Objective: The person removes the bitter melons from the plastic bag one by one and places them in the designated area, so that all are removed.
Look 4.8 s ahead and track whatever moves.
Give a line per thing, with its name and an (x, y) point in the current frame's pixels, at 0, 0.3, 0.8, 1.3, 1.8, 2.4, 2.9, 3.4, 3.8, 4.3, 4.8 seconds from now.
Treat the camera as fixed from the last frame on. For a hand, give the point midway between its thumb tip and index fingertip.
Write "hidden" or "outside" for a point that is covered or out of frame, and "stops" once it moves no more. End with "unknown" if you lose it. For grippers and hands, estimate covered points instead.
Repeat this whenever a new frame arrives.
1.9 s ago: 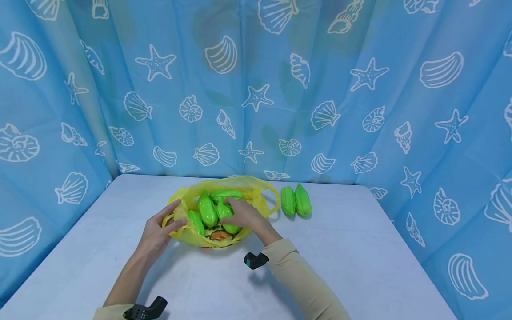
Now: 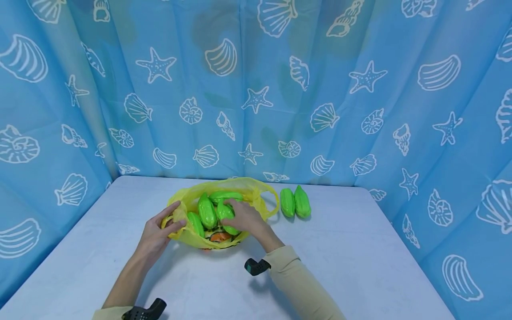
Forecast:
green bitter melon: (227, 219) (231, 217) (243, 212) (257, 207) (272, 209) (284, 208) (297, 206) (308, 203) (316, 201) (321, 203) (320, 205)
right hand: (227, 210) (231, 207) (242, 205) (257, 202) (272, 203) (284, 203) (297, 199) (309, 195) (317, 193) (323, 194) (321, 197)

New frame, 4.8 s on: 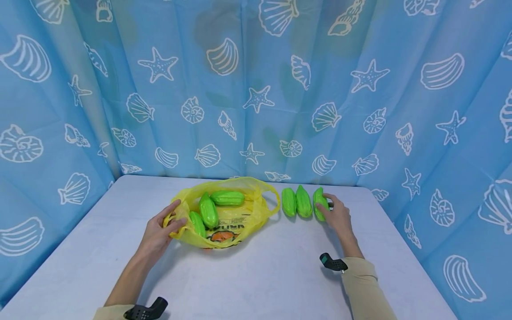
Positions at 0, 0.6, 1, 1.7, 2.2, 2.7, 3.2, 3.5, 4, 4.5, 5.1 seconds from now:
right hand: (322, 196) (322, 197) (322, 197) (323, 197) (323, 193) (320, 189) (310, 190) (301, 193) (286, 200) (275, 208) (263, 217)

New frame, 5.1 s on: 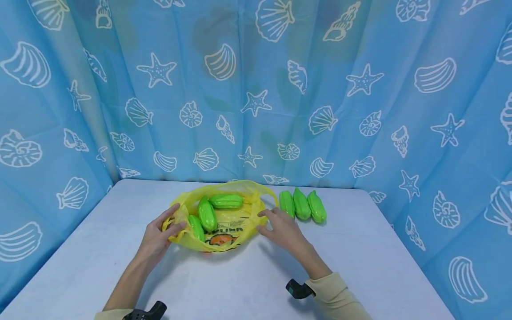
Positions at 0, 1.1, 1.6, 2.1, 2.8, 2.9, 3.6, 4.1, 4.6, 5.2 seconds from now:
right hand: (261, 219) (234, 213) (233, 209) (233, 200) (227, 198) (227, 199) (229, 204) (230, 205) (231, 206) (236, 204)

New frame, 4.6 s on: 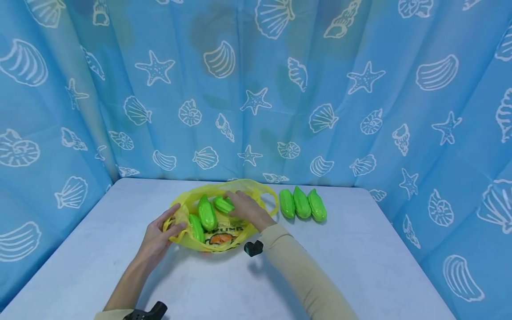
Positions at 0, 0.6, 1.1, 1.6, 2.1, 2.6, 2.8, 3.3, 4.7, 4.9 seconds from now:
green bitter melon: (225, 205) (230, 203) (232, 201) (236, 201) (245, 205) (257, 207) (264, 207) (277, 209) (294, 205) (299, 204)
right hand: (231, 204) (235, 202) (237, 200) (241, 200) (250, 205) (262, 207) (268, 207) (282, 209) (300, 204) (302, 203)

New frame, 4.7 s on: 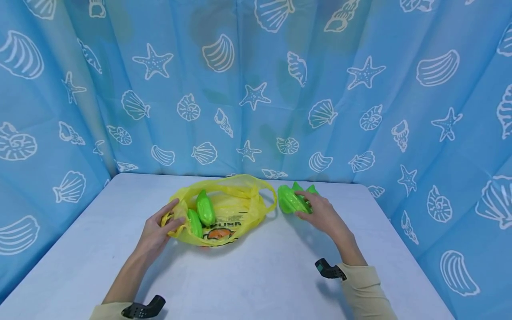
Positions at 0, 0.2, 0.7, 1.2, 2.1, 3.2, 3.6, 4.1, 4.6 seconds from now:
green bitter melon: (293, 201) (298, 200) (315, 198) (328, 193) (331, 202) (330, 205) stops
right hand: (298, 201) (301, 200) (316, 195) (330, 191) (334, 198) stops

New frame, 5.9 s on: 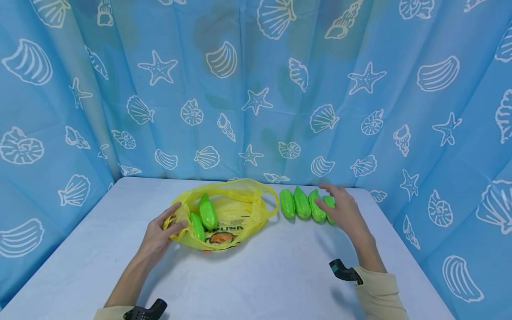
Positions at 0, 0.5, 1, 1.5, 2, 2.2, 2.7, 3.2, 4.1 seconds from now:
right hand: (320, 192) (306, 196) (290, 205) (276, 216) (266, 226) (262, 229) (254, 226) (240, 215) (228, 210)

